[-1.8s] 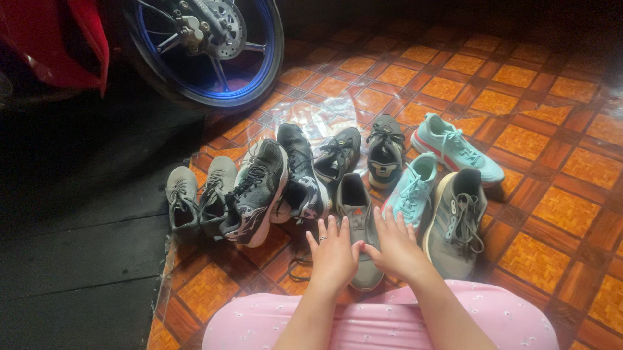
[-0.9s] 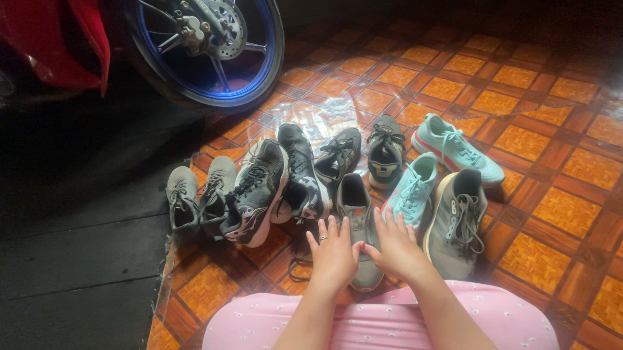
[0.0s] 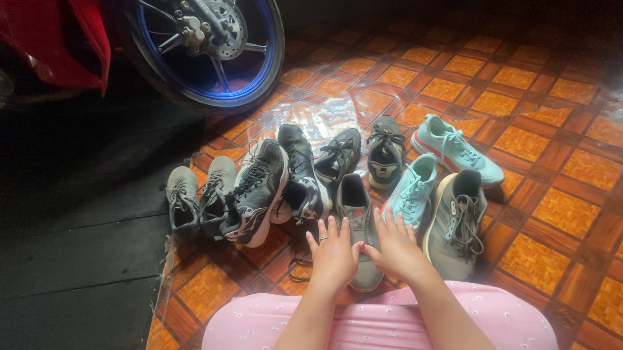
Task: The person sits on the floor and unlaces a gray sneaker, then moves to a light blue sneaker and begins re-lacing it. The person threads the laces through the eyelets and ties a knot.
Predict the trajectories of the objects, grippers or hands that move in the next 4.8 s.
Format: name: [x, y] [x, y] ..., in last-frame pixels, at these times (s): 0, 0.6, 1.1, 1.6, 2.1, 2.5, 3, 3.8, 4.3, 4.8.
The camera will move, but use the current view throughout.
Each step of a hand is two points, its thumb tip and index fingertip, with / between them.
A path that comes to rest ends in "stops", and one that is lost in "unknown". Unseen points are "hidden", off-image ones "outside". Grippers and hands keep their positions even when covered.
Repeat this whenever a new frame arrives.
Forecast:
dark gray shoelace: [300, 264] [300, 264] [300, 264] [359, 249] [360, 240] [358, 225] [361, 229] [381, 244] [372, 248] [364, 249]
left hand: [360, 243]/[343, 219] [360, 244]/[343, 219] [358, 242]/[342, 218] [352, 264]/[337, 251] [338, 228]/[333, 226] [356, 244]/[346, 230] [362, 278]/[345, 256] [372, 261]/[352, 238] [365, 280]/[361, 276] [358, 260]/[342, 252]

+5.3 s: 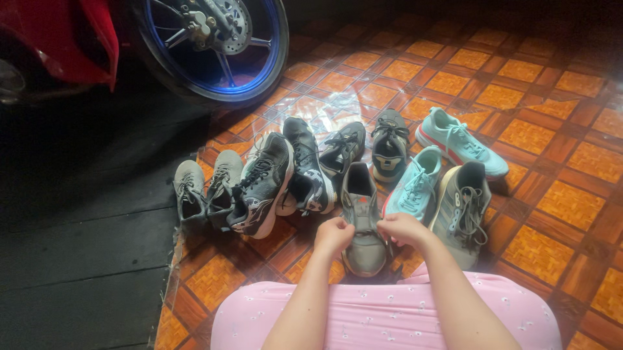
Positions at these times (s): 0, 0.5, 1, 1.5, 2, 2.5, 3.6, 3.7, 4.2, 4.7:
dark gray shoelace: [364, 232] [391, 223] [376, 236] [361, 238] [364, 238] [372, 237] [365, 242] [366, 241] [365, 240] [366, 245]
left hand: [351, 227]/[348, 231] [340, 203]/[343, 208] [330, 206]/[333, 216] [351, 249]/[337, 242] [341, 238]/[337, 234] [334, 229]/[326, 230] [351, 245]/[346, 239] [349, 247]/[345, 242] [356, 244]/[350, 238] [348, 267]/[342, 262]
right hand: [381, 228]/[385, 236] [414, 196]/[407, 199] [411, 206]/[407, 215] [375, 245]/[379, 237] [381, 236]/[388, 237] [411, 222]/[421, 223] [380, 241]/[385, 238] [380, 242]/[385, 239] stops

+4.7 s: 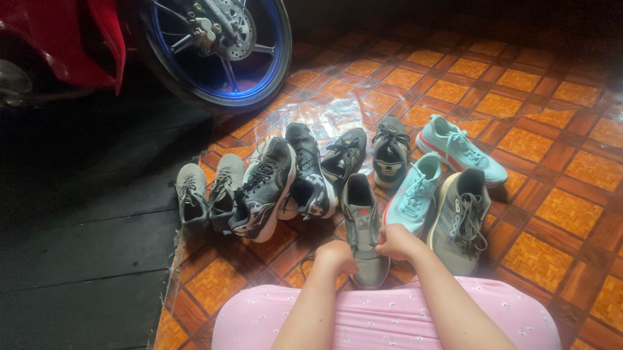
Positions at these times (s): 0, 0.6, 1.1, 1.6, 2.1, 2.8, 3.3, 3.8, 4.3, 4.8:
dark gray shoelace: [367, 249] [367, 252] [368, 254] [360, 237] [384, 245] [430, 200] [379, 213] [354, 205] [375, 214] [392, 203]
left hand: [349, 271]/[343, 265] [359, 255]/[347, 250] [355, 250]/[352, 247] [357, 215]/[353, 218] [391, 237]/[404, 251] [355, 220]/[365, 224] [370, 212]/[371, 214] [323, 188]/[324, 180] [354, 197]/[372, 193] [396, 254]/[394, 256]
right hand: [379, 250]/[384, 247] [377, 249]/[384, 246] [383, 247]/[387, 245] [367, 257]/[373, 240] [411, 257]/[399, 273] [528, 178]/[523, 174] [387, 234]/[391, 192] [376, 228]/[370, 227] [391, 214]/[378, 209] [410, 187]/[405, 179]

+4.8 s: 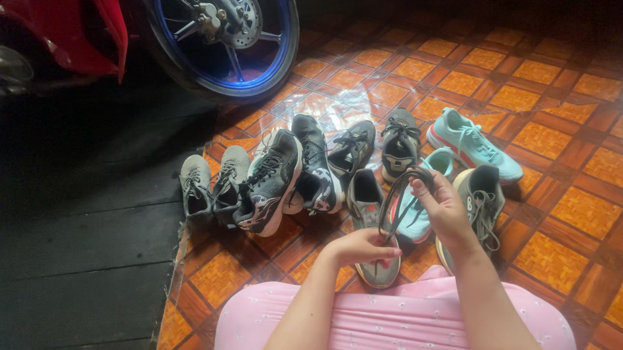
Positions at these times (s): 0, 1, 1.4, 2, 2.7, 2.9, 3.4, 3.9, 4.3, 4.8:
gray sneaker with red tongue label: [372, 227] [372, 227] [372, 227] [372, 233] [369, 232] [369, 232] [369, 230] [533, 205] [539, 231] [523, 240]
dark gray shoelace: [396, 200] [359, 243] [358, 220] [373, 223] [534, 244] stops
left hand: [399, 252]/[397, 254] [359, 218]/[372, 228] [351, 203]/[360, 198] [369, 222]/[363, 212] [350, 221]/[350, 224] [349, 224]/[349, 225] [336, 218]/[337, 207] [337, 214]/[340, 208] [342, 214]/[344, 209] [349, 216]/[348, 211]
right hand: [415, 184]/[410, 176] [372, 258]/[359, 249] [375, 233]/[361, 220] [384, 228]/[381, 222] [380, 209]/[386, 216] [377, 214]/[386, 216] [387, 208]/[387, 219] [574, 202]/[571, 217] [575, 227]/[582, 236] [541, 240]/[559, 243]

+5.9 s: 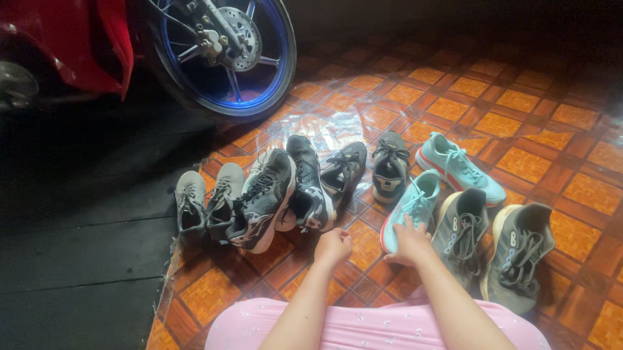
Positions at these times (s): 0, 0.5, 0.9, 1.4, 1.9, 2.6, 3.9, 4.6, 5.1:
light blue sneaker: [411, 210] [411, 210] [410, 215] [408, 214] [395, 219] [364, 254] stops
light blue shoelace: [415, 204] [415, 204] [415, 204] [412, 209] [397, 212] [371, 230] [367, 238] [352, 234] [365, 243]
left hand: [348, 237]/[346, 234] [350, 241]/[346, 239] [352, 239]/[347, 238] [356, 247]/[348, 245] [362, 257]/[344, 224] [362, 278]/[346, 264] [367, 244]/[365, 237] [316, 196]/[322, 204] [360, 230]/[352, 222]
right hand: [387, 262]/[396, 224] [377, 253]/[379, 244] [411, 223]/[431, 197] [414, 228]/[421, 233] [381, 252]/[374, 251] [396, 205]/[389, 218] [372, 244]/[375, 239] [372, 239]/[383, 235] [372, 248]/[382, 251]

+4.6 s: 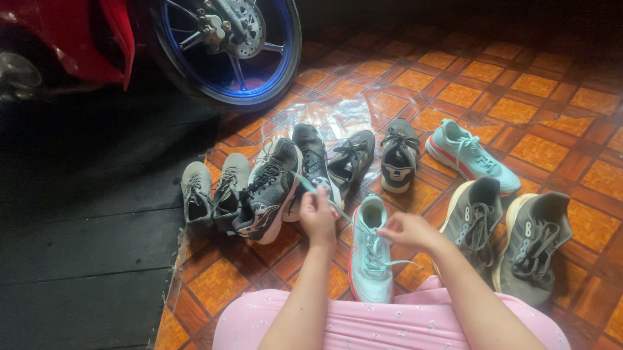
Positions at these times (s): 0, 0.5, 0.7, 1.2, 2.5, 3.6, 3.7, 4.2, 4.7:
light blue shoelace: [357, 227] [370, 235] [372, 233] [373, 230] [371, 232] stops
left hand: [321, 188]/[327, 196] [365, 223]/[357, 214] [365, 243]/[356, 230] [362, 221]/[358, 216] [364, 237]/[364, 226] [364, 241]/[357, 243] [364, 240]/[356, 241] [359, 235]/[357, 235] [365, 234]/[360, 237]
right hand: [377, 231]/[388, 228] [378, 240]/[388, 243] [394, 234]/[398, 231] [394, 213]/[395, 206] [376, 237]/[379, 220] [378, 241]/[382, 243] [378, 240]/[382, 243] [383, 236]/[384, 241] [376, 235]/[382, 238]

